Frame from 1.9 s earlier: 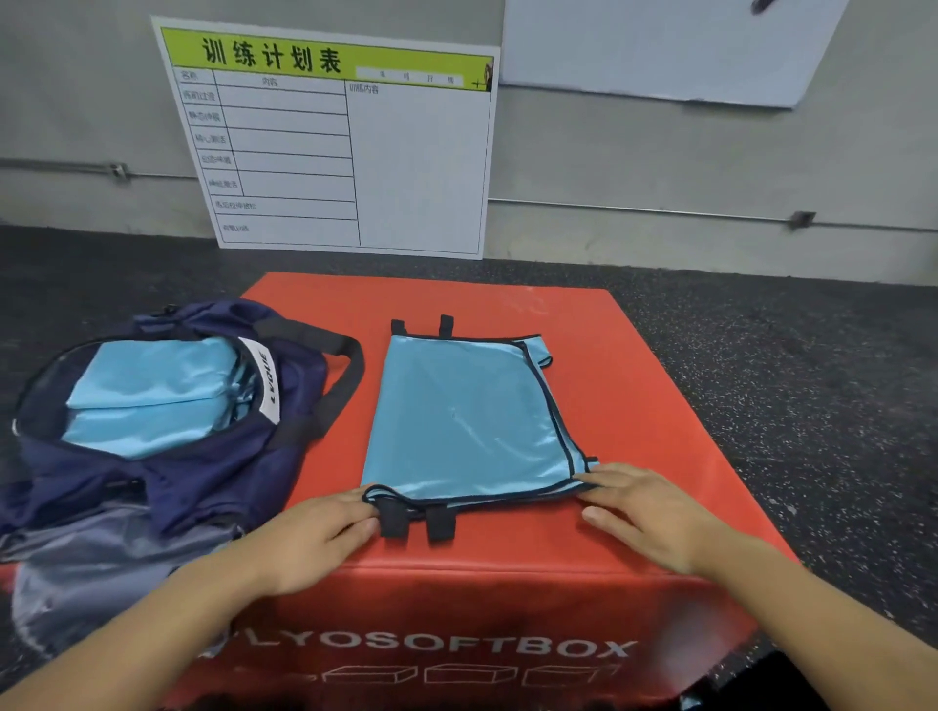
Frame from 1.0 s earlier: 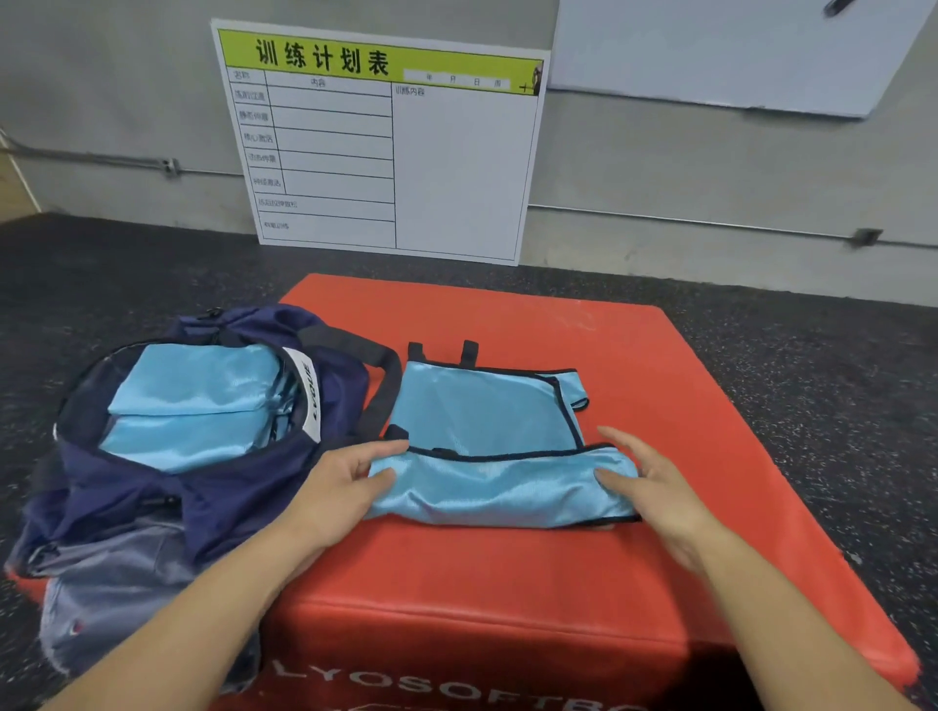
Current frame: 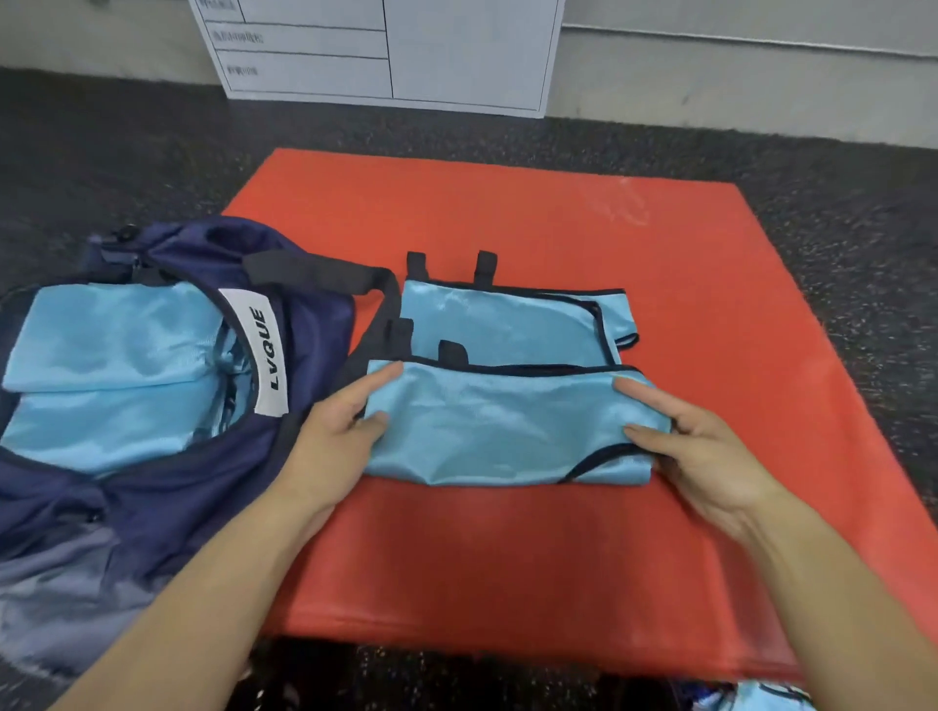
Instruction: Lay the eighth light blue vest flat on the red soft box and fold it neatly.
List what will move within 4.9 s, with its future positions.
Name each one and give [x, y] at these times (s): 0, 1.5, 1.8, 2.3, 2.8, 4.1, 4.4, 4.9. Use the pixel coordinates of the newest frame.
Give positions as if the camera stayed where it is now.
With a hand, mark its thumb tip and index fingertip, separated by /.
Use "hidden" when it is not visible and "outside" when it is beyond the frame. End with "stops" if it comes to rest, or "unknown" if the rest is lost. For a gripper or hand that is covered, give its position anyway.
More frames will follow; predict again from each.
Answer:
light blue vest with black trim: [510, 393] [554, 467] [556, 452] [551, 435] [557, 437] [539, 441] [556, 440] [554, 438]
left hand: [385, 424]/[401, 372] [412, 446]/[437, 393] [420, 415]/[444, 360] [418, 395]/[440, 339] [500, 447]/[485, 396] [435, 425]/[409, 374] [505, 451]/[486, 400] [492, 465]/[469, 402]
right hand: [623, 439]/[612, 389] [682, 470]/[663, 414] [682, 439]/[665, 384] [672, 407]/[662, 350] [525, 434]/[520, 382] [628, 406]/[642, 366] [524, 444]/[514, 390] [528, 405]/[511, 371]

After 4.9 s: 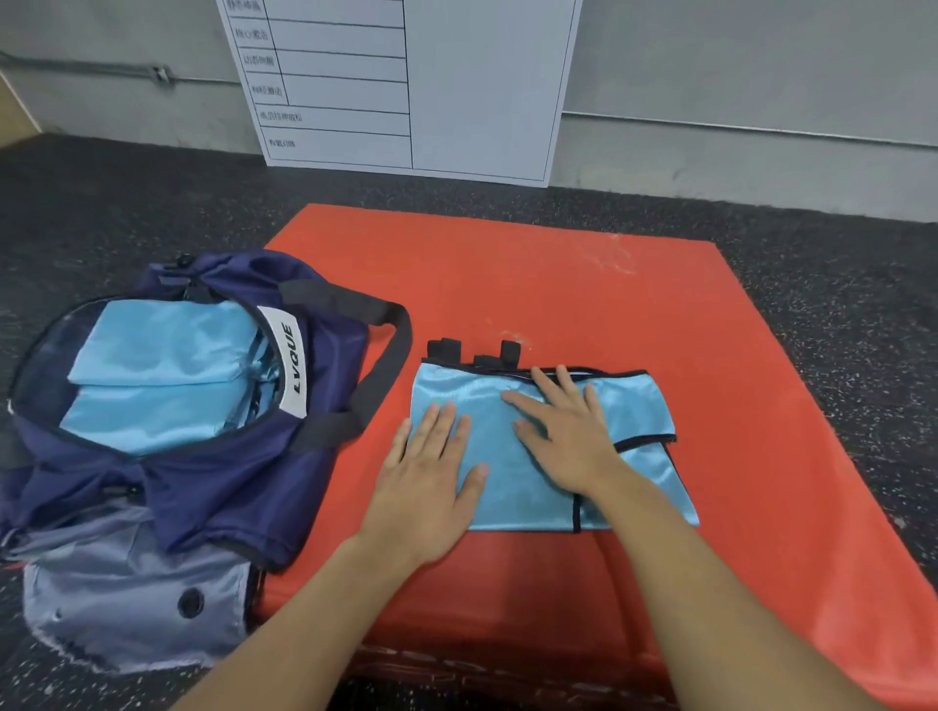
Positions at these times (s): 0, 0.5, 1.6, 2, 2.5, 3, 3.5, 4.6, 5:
light blue vest with black trim: [539, 447] [545, 437] [559, 423] [580, 423] [564, 457] [543, 484] [530, 496] [529, 505] [531, 488]
left hand: [481, 465]/[463, 413] [478, 480]/[466, 421] [493, 472]/[475, 419] [488, 463]/[482, 420] [505, 499]/[499, 455] [495, 592]/[497, 519] [420, 612]/[440, 539] [447, 561]/[437, 585] [433, 491]/[453, 491]
right hand: [517, 418]/[503, 389] [539, 411]/[530, 386] [554, 396]/[557, 368] [628, 415]/[633, 393] [638, 501]/[655, 454] [611, 564]/[613, 497] [609, 671]/[572, 592] [610, 582]/[630, 597] [629, 453]/[600, 448]

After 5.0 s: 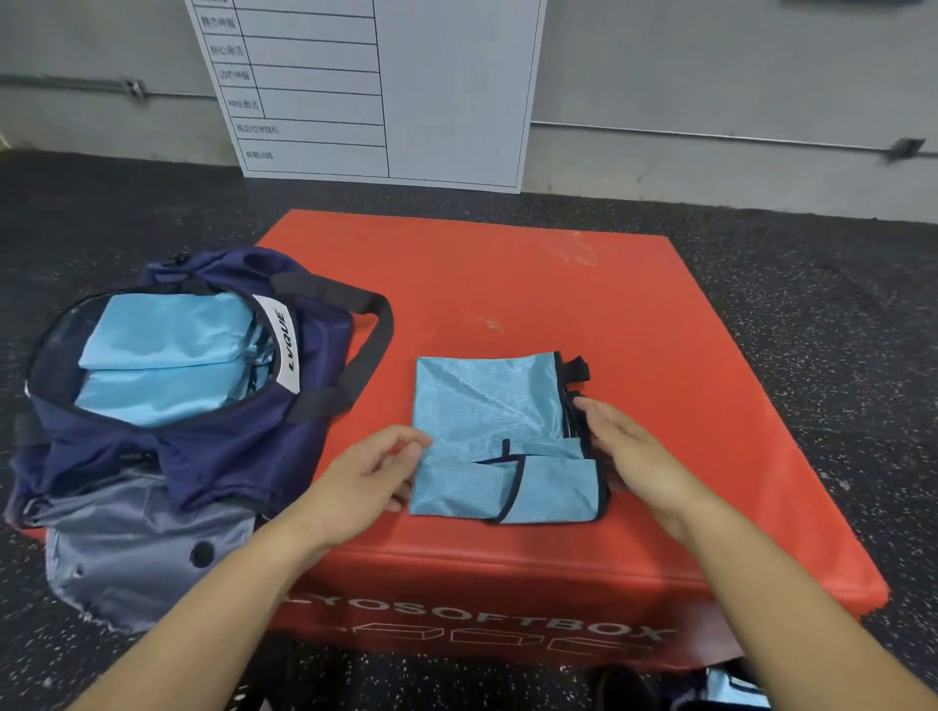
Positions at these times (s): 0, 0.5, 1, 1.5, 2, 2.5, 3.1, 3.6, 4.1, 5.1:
light blue vest with black trim: [501, 440] [500, 445] [501, 451] [507, 461] [501, 437] [496, 431] [497, 424] [497, 456] stops
left hand: [417, 446]/[435, 446] [449, 477]/[469, 484] [445, 468]/[459, 449] [441, 494]/[448, 464] [436, 482]/[446, 456] [431, 475]/[444, 456] [437, 453]/[445, 424] [429, 484]/[438, 452] [424, 453]/[437, 417] [435, 465]/[430, 439]
right hand: [582, 404]/[559, 403] [570, 482]/[552, 465] [557, 445]/[544, 413] [586, 607]/[548, 500] [561, 474]/[566, 486] [546, 443]/[555, 419] [554, 434]/[541, 415] [550, 483]/[529, 432] [559, 448]/[534, 395] [486, 417]/[490, 370]

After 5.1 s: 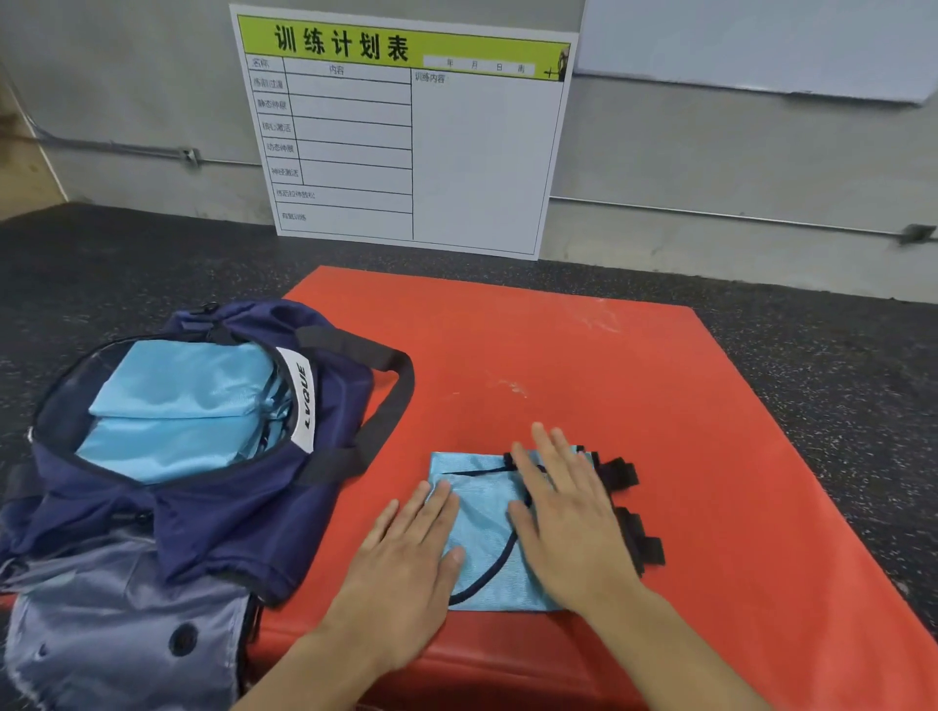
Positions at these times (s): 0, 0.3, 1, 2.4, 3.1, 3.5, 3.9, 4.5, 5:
light blue vest with black trim: [520, 531] [525, 529] [532, 529] [600, 522] [605, 516] [615, 535] [607, 546] [589, 554] [587, 562]
left hand: [454, 544]/[448, 512] [445, 538]/[436, 496] [396, 537]/[391, 493] [494, 594]/[510, 535] [499, 587]/[522, 555] [529, 613]/[551, 590] [532, 583]/[544, 580] [559, 546]/[580, 524] [542, 550]/[566, 536]
right hand: [513, 492]/[518, 439] [482, 503]/[495, 450] [405, 508]/[419, 452] [682, 670]/[645, 625] [694, 638]/[650, 602] [710, 612]/[685, 615] [683, 608]/[675, 579] [637, 556]/[612, 514] [651, 582]/[628, 548]

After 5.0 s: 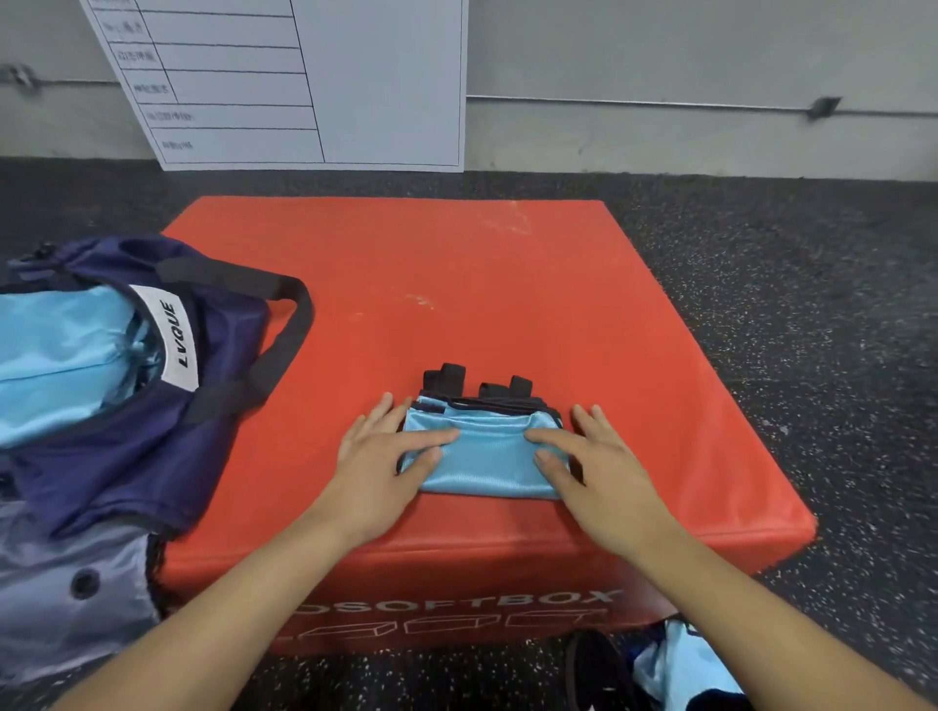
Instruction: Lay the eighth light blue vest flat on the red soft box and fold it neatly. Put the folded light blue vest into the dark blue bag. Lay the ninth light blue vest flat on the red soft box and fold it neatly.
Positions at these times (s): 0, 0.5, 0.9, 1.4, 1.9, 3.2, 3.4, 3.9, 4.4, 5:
light blue vest with black trim: [484, 447] [475, 437] [413, 418] [249, 409] [100, 374] [103, 406] [108, 427] [102, 420] [63, 394] [63, 394]
left hand: [439, 443]/[462, 427] [425, 443]/[443, 413] [341, 440]/[355, 391] [80, 452]/[93, 384] outside outside outside outside [147, 284]/[159, 172] [937, 605]/[884, 459]
right hand: [541, 453]/[523, 429] [530, 445]/[507, 404] [460, 438]/[437, 382] [260, 447]/[205, 378] [91, 381]/[30, 318] [3, 379]/[16, 327] outside/[45, 347] outside/[29, 337] [217, 419]/[232, 260] outside

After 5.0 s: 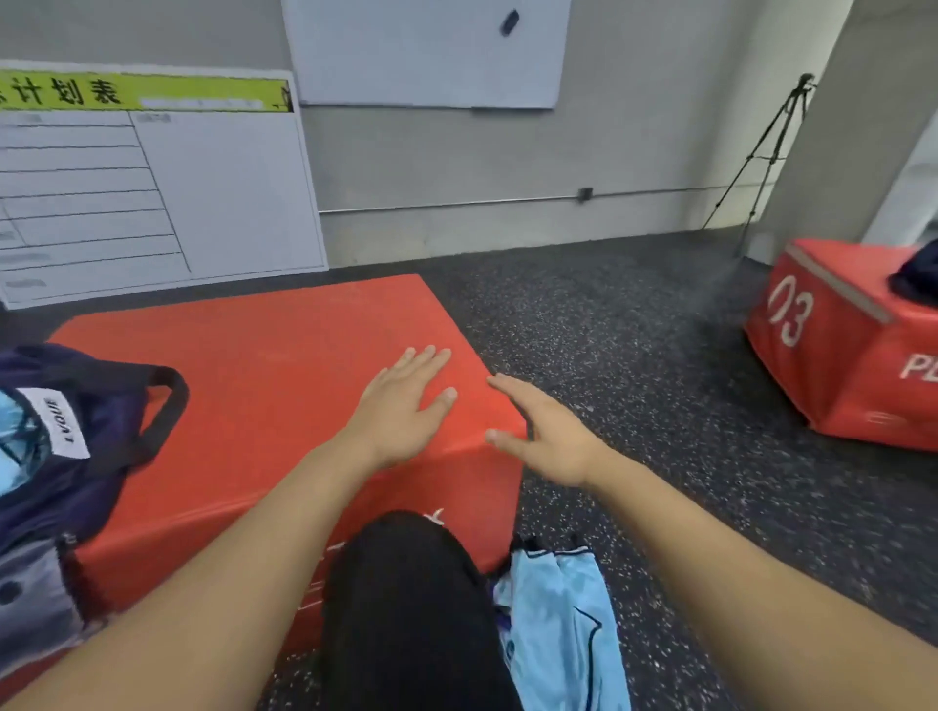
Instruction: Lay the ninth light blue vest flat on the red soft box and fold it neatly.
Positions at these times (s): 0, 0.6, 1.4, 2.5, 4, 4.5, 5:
light blue vest with black trim: [564, 630] [564, 630] [564, 630] [584, 515] [322, 229] [212, 244] outside
left hand: [455, 387]/[449, 347] [599, 562]/[593, 523] [547, 608]/[541, 575] [528, 414]/[523, 370] outside outside outside
right hand: [489, 437]/[492, 381] [613, 637]/[617, 603] [578, 676]/[584, 667] [617, 380]/[593, 363] [465, 40]/[461, 7] [388, 65]/[366, 40] outside

